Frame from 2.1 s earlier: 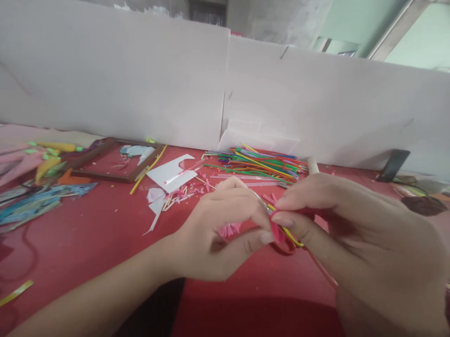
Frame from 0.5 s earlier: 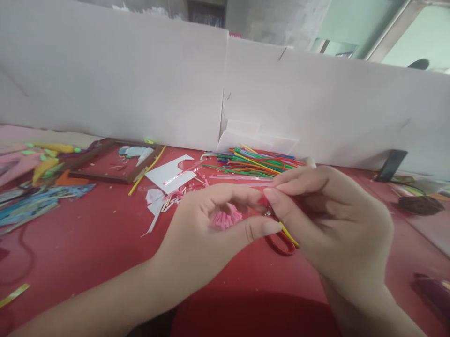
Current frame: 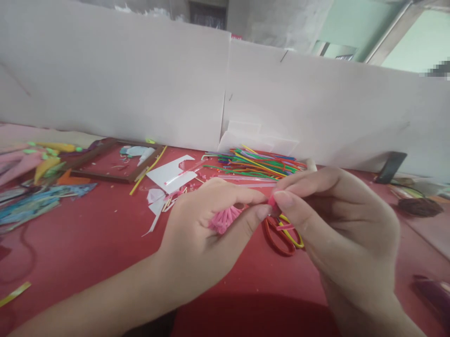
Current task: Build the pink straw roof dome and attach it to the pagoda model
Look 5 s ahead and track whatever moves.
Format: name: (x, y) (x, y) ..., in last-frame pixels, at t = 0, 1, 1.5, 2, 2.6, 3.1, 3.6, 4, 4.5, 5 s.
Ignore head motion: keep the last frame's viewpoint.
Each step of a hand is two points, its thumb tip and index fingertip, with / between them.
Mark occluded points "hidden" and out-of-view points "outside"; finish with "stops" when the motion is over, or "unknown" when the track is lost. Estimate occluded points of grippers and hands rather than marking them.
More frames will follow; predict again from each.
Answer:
hot pink pipe cleaner: (272, 201) (260, 193) (268, 204) (270, 205) (268, 199) (268, 205) (267, 197) (251, 263) (238, 264) (222, 249)
left hand: (265, 208)/(270, 210) (249, 195)/(250, 206) (255, 210)/(263, 228) (266, 208)/(266, 222) (272, 215)/(273, 218) (268, 211)/(276, 219) (264, 199)/(263, 201) (259, 187)/(256, 198) (274, 222)/(248, 236) (263, 210)/(268, 226)
right hand: (278, 196)/(285, 197) (272, 204)/(264, 208) (277, 205)/(275, 211) (270, 200)/(274, 198) (266, 205)/(282, 205) (278, 212)/(274, 212) (281, 210)/(276, 213) (265, 205)/(257, 211) (266, 218)/(249, 223) (268, 223)/(263, 223)

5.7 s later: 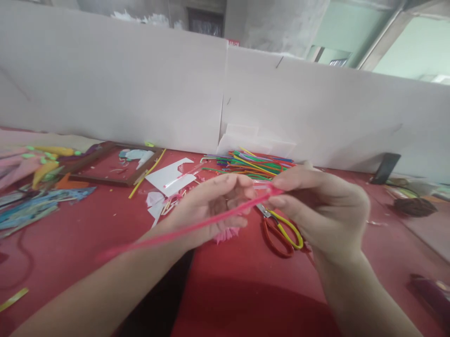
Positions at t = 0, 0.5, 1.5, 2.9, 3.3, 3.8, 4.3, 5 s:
hot pink pipe cleaner: (197, 226) (233, 224) (184, 316) (224, 325) (215, 323) (213, 331) (209, 336) (238, 324)
left hand: (244, 180)/(252, 187) (243, 241)/(246, 242) (254, 277)/(248, 283) (251, 272)/(241, 273) (251, 269)/(240, 261) (249, 273)/(234, 268) (245, 278)/(229, 276) (252, 275)/(235, 264)
right hand: (267, 197)/(273, 188) (259, 239)/(252, 245) (268, 295)/(256, 296) (261, 273)/(249, 268) (257, 275)/(251, 276) (254, 274)/(250, 280) (248, 276)/(247, 273) (249, 281)/(251, 277)

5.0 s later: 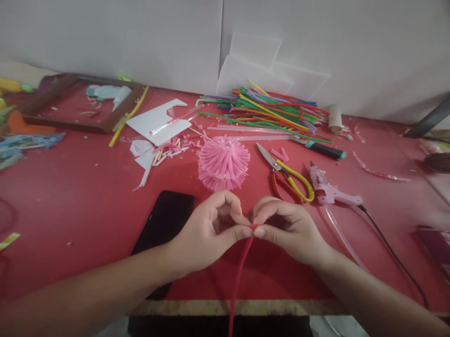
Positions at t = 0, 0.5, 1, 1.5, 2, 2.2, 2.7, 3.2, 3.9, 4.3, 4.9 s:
hot pink pipe cleaner: (238, 273) (241, 277) (240, 280) (339, 271) (309, 192) (283, 183) (305, 184) (340, 220) (255, 200) (292, 170) (341, 188)
left hand: (256, 229)/(237, 217) (258, 230)/(249, 211) (256, 219)/(243, 208) (252, 220)/(230, 215) (253, 249)/(236, 231) (250, 249)/(238, 238) (260, 235)/(254, 216) (254, 219)/(249, 218) (244, 252)/(247, 244) (258, 233)/(243, 212) (251, 220)/(250, 214)
right hand: (252, 234)/(255, 230) (255, 232)/(255, 231) (248, 238)/(246, 242) (257, 232)/(257, 232) (253, 253)/(256, 245) (250, 249)/(254, 250) (254, 224)/(258, 227) (253, 220)/(254, 221) (252, 252)/(252, 255) (254, 219)/(256, 225) (253, 220)/(255, 224)

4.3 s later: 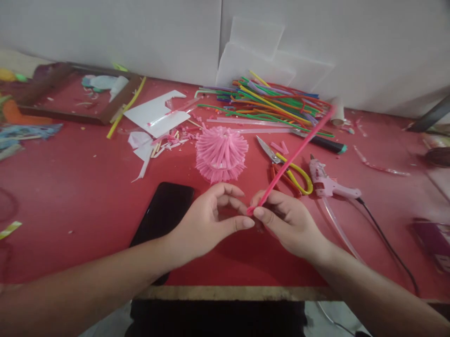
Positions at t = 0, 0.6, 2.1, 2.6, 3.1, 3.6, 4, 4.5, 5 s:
hot pink pipe cleaner: (290, 161) (338, 177) (333, 185) (316, 179) (249, 191) (320, 167) (310, 269) (299, 249) (250, 201)
left hand: (255, 223)/(241, 203) (249, 210)/(247, 204) (257, 222)/(250, 218) (247, 213)/(243, 218) (245, 232)/(247, 240) (259, 231)/(251, 220) (257, 220)/(249, 213) (246, 207)/(232, 207) (246, 196)/(239, 196)
right hand: (252, 209)/(253, 215) (250, 210)/(252, 214) (252, 219)/(255, 221) (252, 213)/(248, 217) (247, 237)/(261, 240) (256, 220)/(258, 223) (269, 224)/(254, 224) (255, 213)/(256, 220) (253, 203)/(256, 206)

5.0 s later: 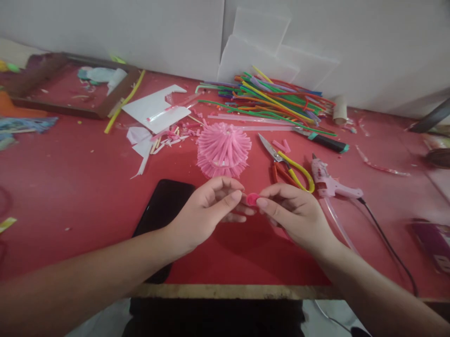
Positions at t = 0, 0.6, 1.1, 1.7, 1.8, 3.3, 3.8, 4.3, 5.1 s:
hot pink pipe cleaner: (252, 199) (251, 202) (250, 205) (254, 208) (256, 206) (251, 208) (259, 206) (277, 197) (270, 201)
left hand: (249, 195)/(241, 194) (256, 208)/(248, 217) (256, 211)/(252, 206) (251, 212)/(240, 208) (252, 210)/(243, 207) (250, 209)/(246, 222) (251, 204)/(247, 214) (249, 203)/(246, 214) (252, 208)/(236, 231)
right hand: (256, 201)/(258, 204) (255, 207)/(256, 207) (254, 207)/(256, 211) (263, 210)/(263, 216) (265, 208)/(264, 212) (258, 211)/(253, 216) (275, 204)/(268, 214) (297, 193)/(294, 199) (291, 194)/(287, 199)

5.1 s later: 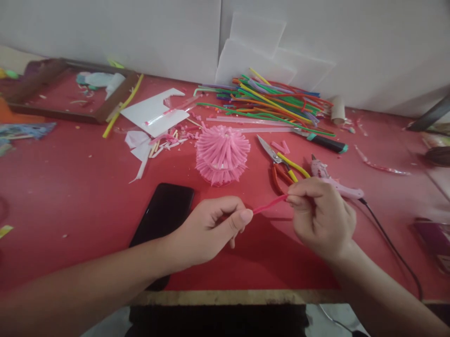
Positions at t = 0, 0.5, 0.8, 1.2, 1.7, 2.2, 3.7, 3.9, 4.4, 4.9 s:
hot pink pipe cleaner: (271, 204) (252, 209) (251, 208) (247, 215) (253, 206) (253, 207) (254, 211) (257, 213) (256, 217) (258, 217)
left hand: (252, 211)/(236, 235) (249, 215)/(238, 231) (246, 205)/(237, 220) (244, 197)/(241, 217) (247, 204)/(242, 215) (246, 202)/(245, 213) (241, 218)/(245, 224) (246, 221)/(248, 234) (248, 214)/(251, 221) (253, 219)/(248, 228)
right hand: (292, 196)/(288, 202) (261, 211)/(251, 207) (262, 211)/(254, 210) (259, 218)/(253, 225) (268, 211)/(261, 216) (266, 210)/(261, 212) (265, 212)/(264, 219) (268, 207)/(264, 215) (267, 213)/(264, 221) (266, 212)/(265, 222)

